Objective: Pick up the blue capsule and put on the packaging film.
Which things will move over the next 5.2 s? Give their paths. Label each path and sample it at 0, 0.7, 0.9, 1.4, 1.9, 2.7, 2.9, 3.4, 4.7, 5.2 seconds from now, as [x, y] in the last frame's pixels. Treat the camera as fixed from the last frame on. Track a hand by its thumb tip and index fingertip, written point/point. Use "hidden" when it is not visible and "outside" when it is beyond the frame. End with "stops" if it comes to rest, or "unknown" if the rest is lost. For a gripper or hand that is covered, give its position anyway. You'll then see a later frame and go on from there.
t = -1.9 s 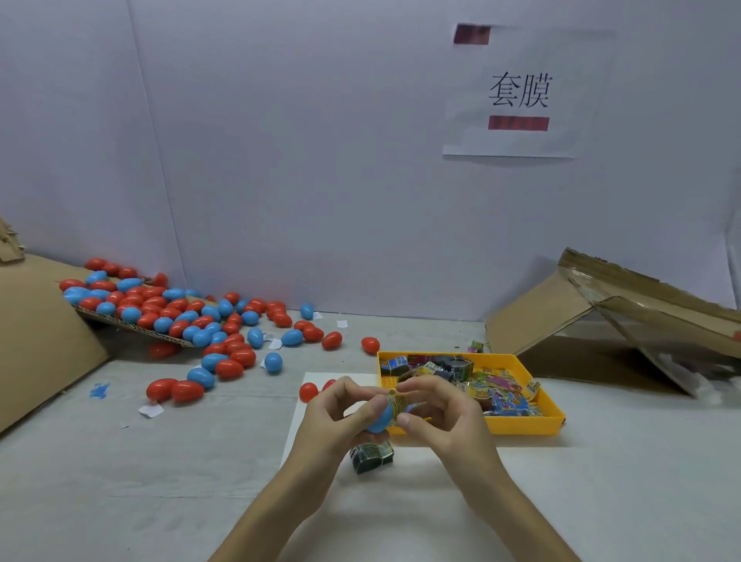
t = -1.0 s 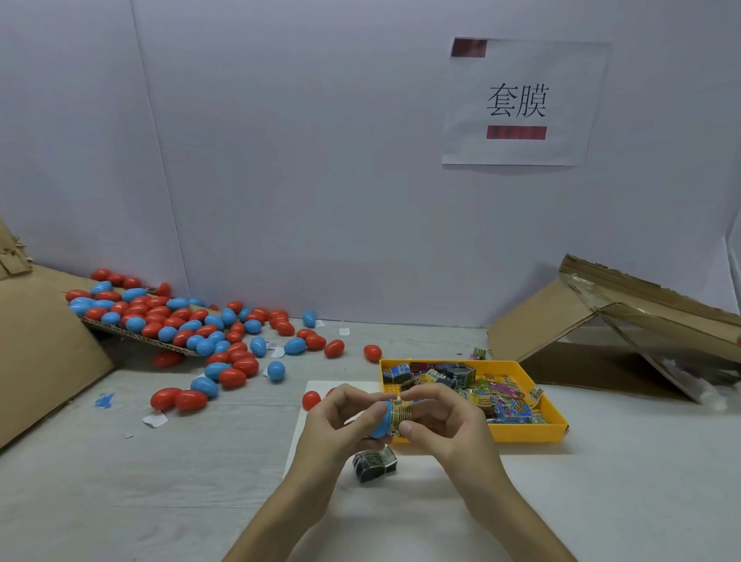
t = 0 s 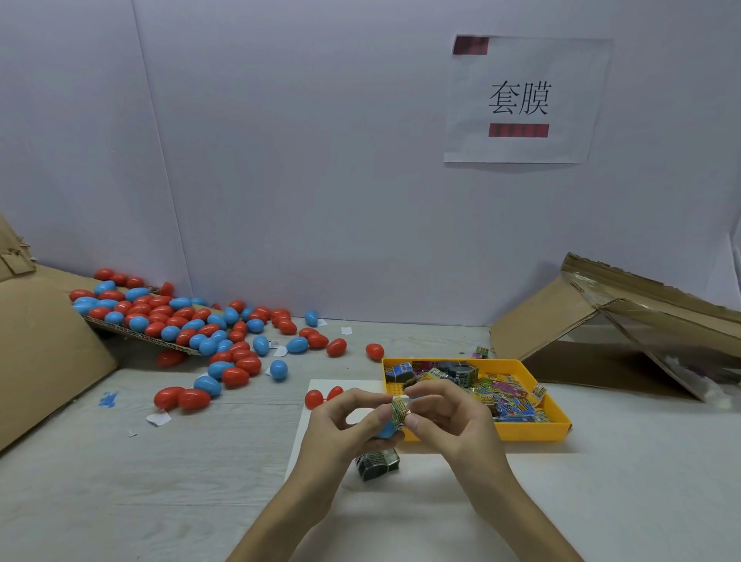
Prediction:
blue egg-shaped capsule: [390, 423] [383, 413] [386, 410] [394, 408] [394, 406] [390, 408] [391, 408] [391, 405] [393, 409] [398, 400]
green-yellow printed film sleeve: [399, 410] [388, 399] [386, 395] [394, 394] [391, 393] [386, 394] [385, 394] [389, 393] [391, 407] [397, 400]
left hand: [393, 407]/[396, 399] [378, 394]/[389, 393] [380, 393]/[395, 394] [390, 402]/[407, 402] [387, 399]/[408, 395] [381, 394]/[399, 393] [385, 396]/[404, 393] [383, 392]/[404, 389] [384, 393]/[401, 382] [394, 411]/[394, 385]
right hand: [402, 417]/[403, 393] [384, 426]/[400, 399] [384, 428]/[393, 396] [396, 426]/[403, 400] [396, 423]/[404, 389] [393, 422]/[397, 393] [397, 422]/[401, 394] [400, 419]/[401, 391] [400, 410]/[397, 380] [401, 412]/[409, 388]

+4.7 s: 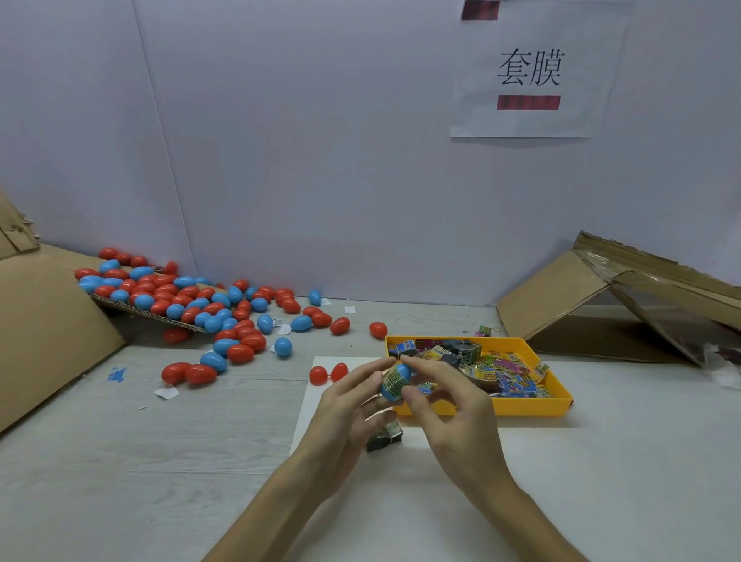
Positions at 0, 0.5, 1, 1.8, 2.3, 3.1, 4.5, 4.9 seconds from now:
blue egg-shaped capsule: [396, 382] [402, 374] [402, 376] [491, 330] [654, 265] hidden hidden hidden
green-yellow printed film sleeve: [395, 381] [401, 374] [401, 376] [492, 335] hidden hidden hidden hidden
bundle of printed film sleeves: [384, 436] [384, 436] [384, 436] [387, 431] [387, 434] [395, 436] stops
left hand: [388, 367]/[405, 357] [397, 384]/[398, 359] [393, 379]/[396, 370] [417, 441]/[399, 407] [393, 441]/[395, 414] [395, 441]/[398, 427] [404, 435]/[401, 415] [408, 435]/[402, 419]
right hand: [403, 384]/[401, 354] [404, 385]/[412, 362] [408, 382]/[411, 370] [498, 331]/[484, 329] [562, 254]/[547, 255] [399, 443]/[393, 423] [398, 419]/[419, 436] [411, 421]/[421, 438]

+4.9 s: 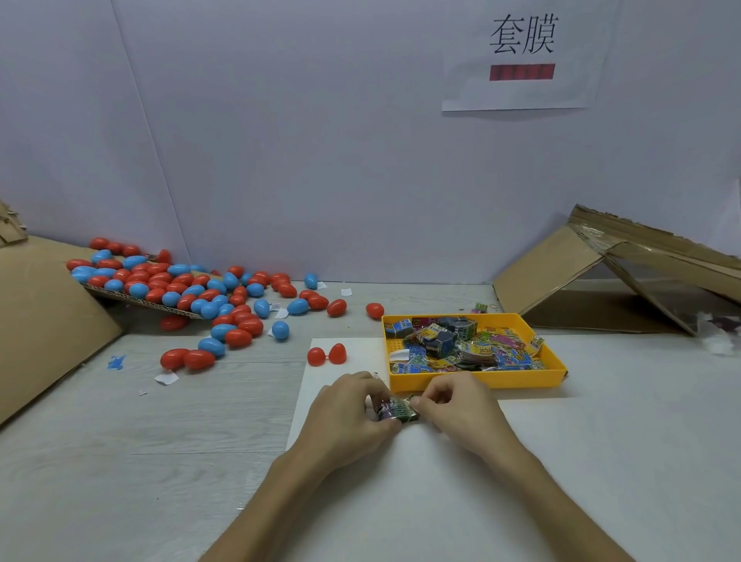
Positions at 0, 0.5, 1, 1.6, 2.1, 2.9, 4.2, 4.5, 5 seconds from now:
green printed film sleeve: [404, 408] [415, 401] [423, 380] [403, 380] [399, 376] [404, 378] [409, 392] [412, 379] [421, 350]
left hand: [406, 410]/[400, 395] [407, 409]/[403, 393] [404, 418]/[403, 393] [400, 382]/[406, 387] [409, 382]/[403, 386] [395, 370]/[400, 385] [396, 389]/[399, 395] [333, 345]/[329, 338] [289, 327]/[285, 312]
right hand: [408, 397]/[419, 412] [422, 385]/[427, 400] [427, 366]/[435, 381] [403, 375]/[413, 371] [402, 375]/[407, 378] [408, 369]/[405, 385] [405, 374]/[396, 389] [415, 360]/[405, 367] [433, 351]/[427, 335]

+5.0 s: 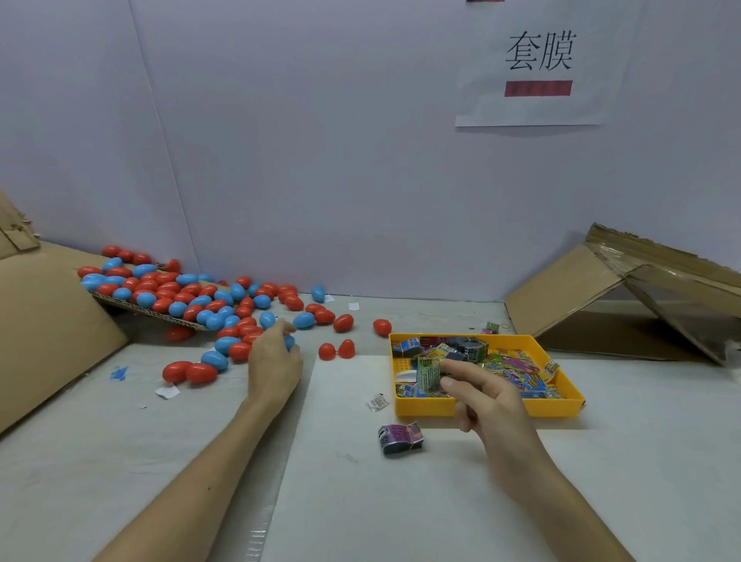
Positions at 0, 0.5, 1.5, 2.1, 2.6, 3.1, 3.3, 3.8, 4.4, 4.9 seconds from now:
green printed film sleeve: [428, 374] [421, 378] [415, 383] [413, 389] [412, 389] [410, 395] stops
blue egg-shaped capsule: [287, 342] [388, 384] [387, 394] [389, 392] [392, 400] [395, 407] [394, 407] [393, 412] stops
left hand: [294, 343]/[290, 327] [386, 373]/[396, 358] [395, 399]/[387, 374] [388, 399]/[386, 368] [398, 395]/[392, 372] [402, 400]/[396, 383] [403, 399]/[397, 382] [409, 403]/[401, 385] stops
right hand: [442, 376]/[436, 359] [434, 381]/[424, 363] [429, 386]/[418, 369] [426, 388]/[413, 372] [419, 384]/[413, 379] [415, 389]/[406, 387] [415, 392]/[403, 388] [417, 395]/[403, 395] [414, 395]/[404, 398] [409, 397]/[410, 390]

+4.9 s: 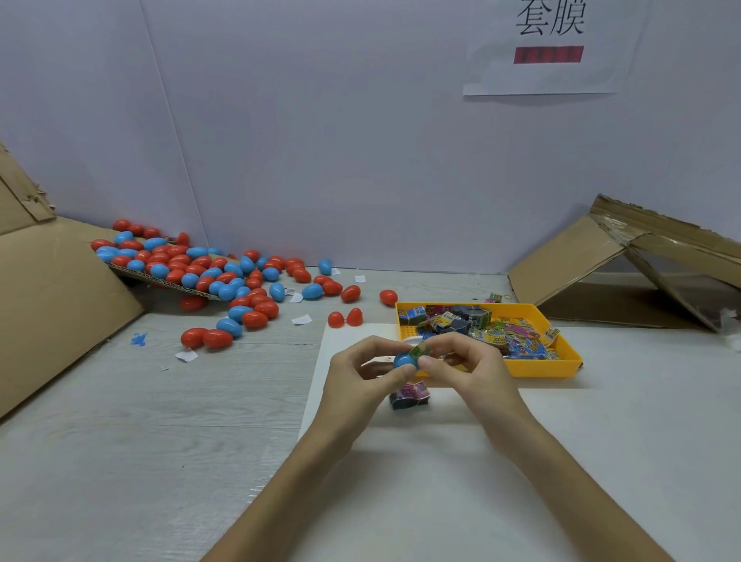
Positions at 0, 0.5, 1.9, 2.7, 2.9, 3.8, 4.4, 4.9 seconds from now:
green printed film sleeve: [417, 353] [403, 336] [406, 340] [410, 346] [405, 345] [400, 341] [413, 345] [405, 346]
blue egg-shaped capsule: [406, 362] [401, 345] [412, 348] [410, 346] stops
left hand: [416, 363]/[413, 345] [396, 343]/[400, 333] [409, 354]/[422, 344] [405, 340]/[428, 336] [393, 336]/[404, 319] [388, 343]/[393, 323] [403, 348]/[408, 328] [393, 333]/[408, 324]
right hand: [417, 355]/[418, 348] [396, 364]/[414, 349] [412, 360]/[422, 327] [416, 357]/[421, 330] [413, 354]/[419, 324] [412, 356]/[414, 324] [422, 351]/[416, 328] [419, 351]/[416, 327]

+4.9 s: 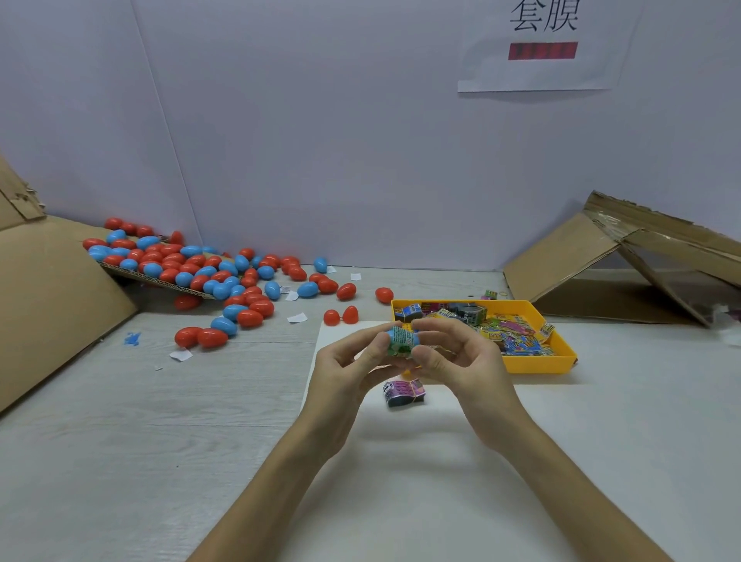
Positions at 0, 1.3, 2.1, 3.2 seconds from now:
green printed film sleeve: [401, 343] [409, 349] [483, 304] hidden
blue egg-shaped capsule: [402, 341] [407, 347] [484, 299] hidden
left hand: [388, 331]/[403, 322] [397, 338]/[409, 331] [419, 375]/[408, 352] unknown
right hand: [414, 348]/[411, 324] [411, 354]/[408, 330] [488, 302]/[476, 291] unknown

